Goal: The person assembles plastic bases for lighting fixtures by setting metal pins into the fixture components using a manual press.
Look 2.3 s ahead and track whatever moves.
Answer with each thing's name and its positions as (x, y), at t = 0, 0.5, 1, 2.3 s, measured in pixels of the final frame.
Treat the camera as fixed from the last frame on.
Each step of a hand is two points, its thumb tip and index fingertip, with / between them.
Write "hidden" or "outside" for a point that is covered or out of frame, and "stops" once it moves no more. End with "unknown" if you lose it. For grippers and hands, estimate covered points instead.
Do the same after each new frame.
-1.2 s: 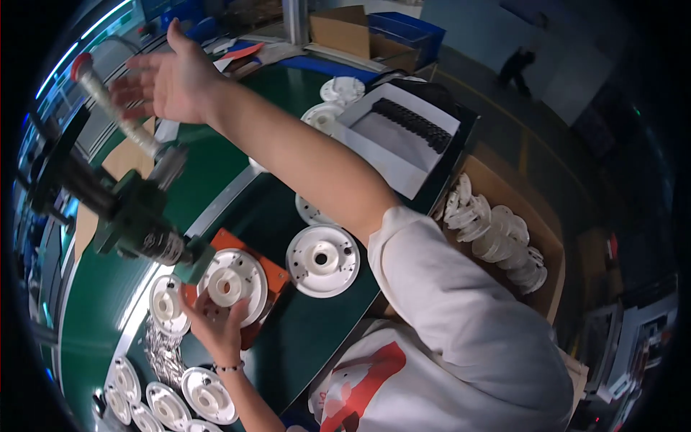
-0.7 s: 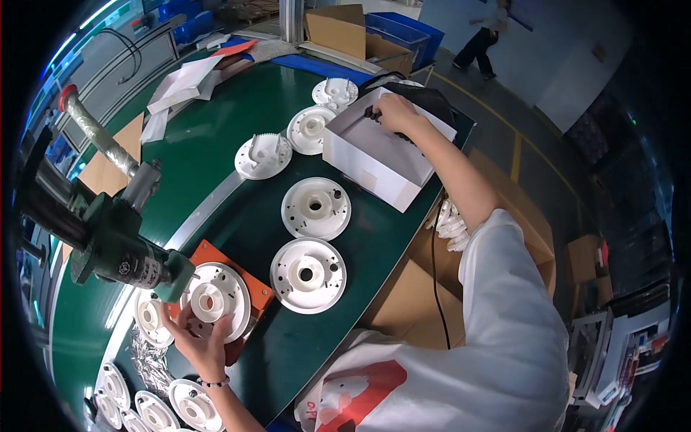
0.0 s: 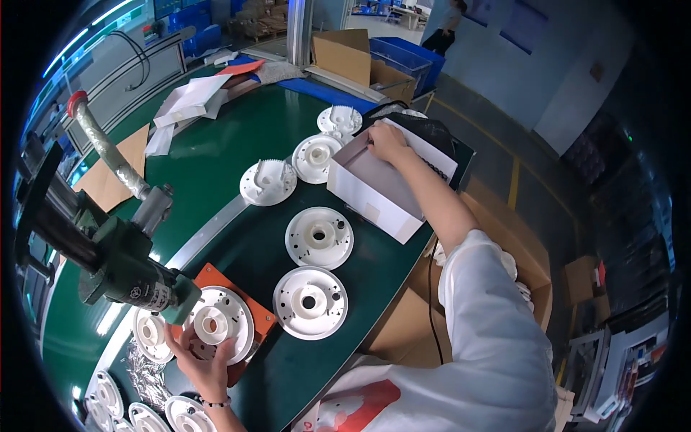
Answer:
white round plastic base: (217, 325) (222, 319) (222, 323) (271, 316)
small black insert: hidden (283, 189) (231, 294) hidden
left hand: (228, 344)/(168, 320) (233, 335)/(175, 310) (235, 334)/(179, 310) (257, 358)/(193, 326)
right hand: (370, 144)/(373, 135) (288, 199)/(273, 180) (238, 291)/(226, 291) (314, 344)/(270, 289)

